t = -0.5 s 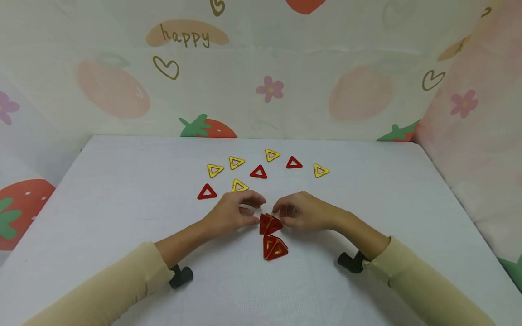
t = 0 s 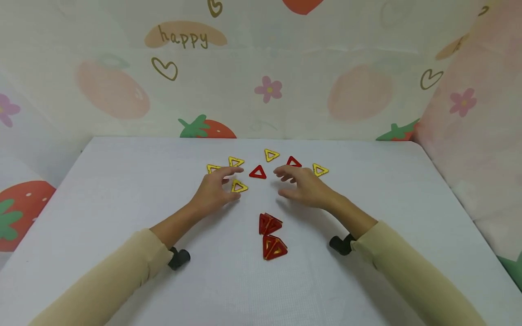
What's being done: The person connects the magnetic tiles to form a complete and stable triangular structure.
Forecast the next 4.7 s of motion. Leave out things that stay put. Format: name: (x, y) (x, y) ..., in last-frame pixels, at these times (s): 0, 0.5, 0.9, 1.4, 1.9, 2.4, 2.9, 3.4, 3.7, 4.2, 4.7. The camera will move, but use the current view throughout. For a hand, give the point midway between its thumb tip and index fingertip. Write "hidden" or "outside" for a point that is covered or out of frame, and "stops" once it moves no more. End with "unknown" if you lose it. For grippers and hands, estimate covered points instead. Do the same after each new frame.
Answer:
red triangular magnetic tile: (258, 172) (258, 172) (258, 172) (258, 172) (257, 176) (256, 179) (253, 183) stops
right hand: (272, 182) (262, 171) (258, 171) (255, 171) (255, 173) (255, 175) (255, 179) stops

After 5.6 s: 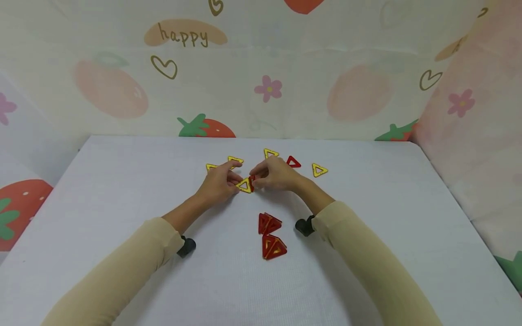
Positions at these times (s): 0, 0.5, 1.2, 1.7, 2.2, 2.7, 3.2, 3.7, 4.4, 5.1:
red triangular magnetic tile: hidden hidden (207, 192) (207, 192) (209, 189) (215, 187) (222, 185) (228, 183) (230, 181) (234, 181)
left hand: (241, 176) (242, 176) (221, 167) (209, 179) (212, 179) (217, 180) (224, 179) (229, 177) (232, 175) (234, 174)

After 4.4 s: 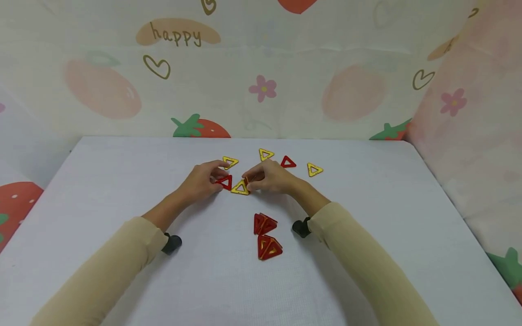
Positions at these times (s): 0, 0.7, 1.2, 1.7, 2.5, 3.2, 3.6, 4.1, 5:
red triangular magnetic tile: (225, 182) (229, 182) (233, 182) (233, 182) (233, 180) (235, 180) (237, 183) stops
left hand: (227, 175) (229, 174) (230, 174) (229, 172) (229, 165) (234, 169) (237, 175) (238, 182) (238, 182)

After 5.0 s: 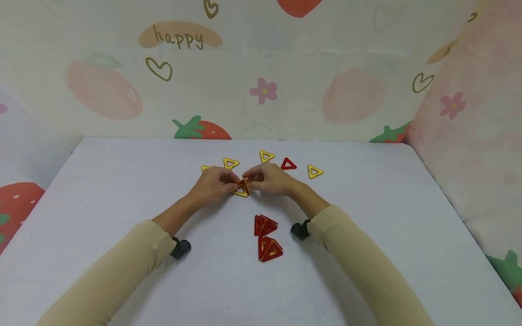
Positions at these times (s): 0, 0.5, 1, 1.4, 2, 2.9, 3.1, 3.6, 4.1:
yellow triangular magnetic tile: (205, 169) (205, 169) (205, 169) (205, 169) (205, 169) (210, 172) (211, 174) (215, 177) (217, 178)
left hand: (238, 183) (240, 182) (242, 182) (242, 182) (238, 177) (206, 164) (208, 167) (213, 170) (216, 171)

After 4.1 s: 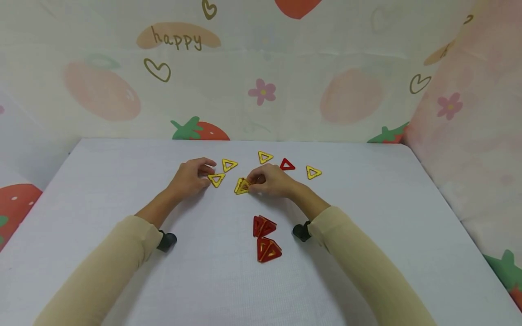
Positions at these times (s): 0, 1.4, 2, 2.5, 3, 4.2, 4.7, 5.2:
yellow triangular magnetic tile: (216, 179) (231, 185) (231, 184) (233, 184) (233, 184) (236, 186) hidden hidden
left hand: (214, 172) (226, 177) (227, 176) (231, 173) (232, 173) (240, 176) (239, 179) (241, 186)

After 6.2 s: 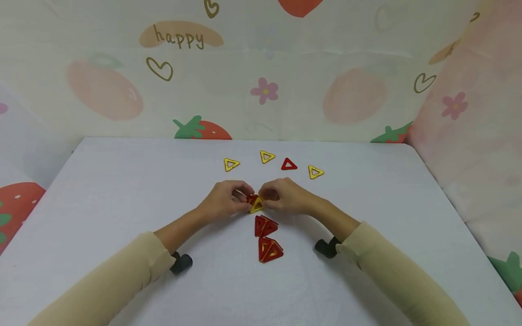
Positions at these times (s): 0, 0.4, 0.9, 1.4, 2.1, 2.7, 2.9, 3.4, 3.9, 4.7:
yellow triangular magnetic tile: (231, 164) (231, 164) (231, 164) (231, 164) (231, 164) (232, 163) (232, 163) (234, 164) (238, 166) (243, 170)
yellow triangular magnetic tile: (267, 157) (267, 157) (267, 157) (267, 157) (267, 157) (267, 156) (266, 157) (263, 162) (261, 166) (259, 169)
left hand: (251, 199) (252, 201) (249, 193) (232, 166) (226, 162) (227, 162) (227, 162) (229, 162) (232, 163) (236, 165)
right hand: (257, 199) (258, 201) (260, 197) (266, 169) (269, 156) (264, 156) (264, 157) (262, 160) (260, 163) (259, 166)

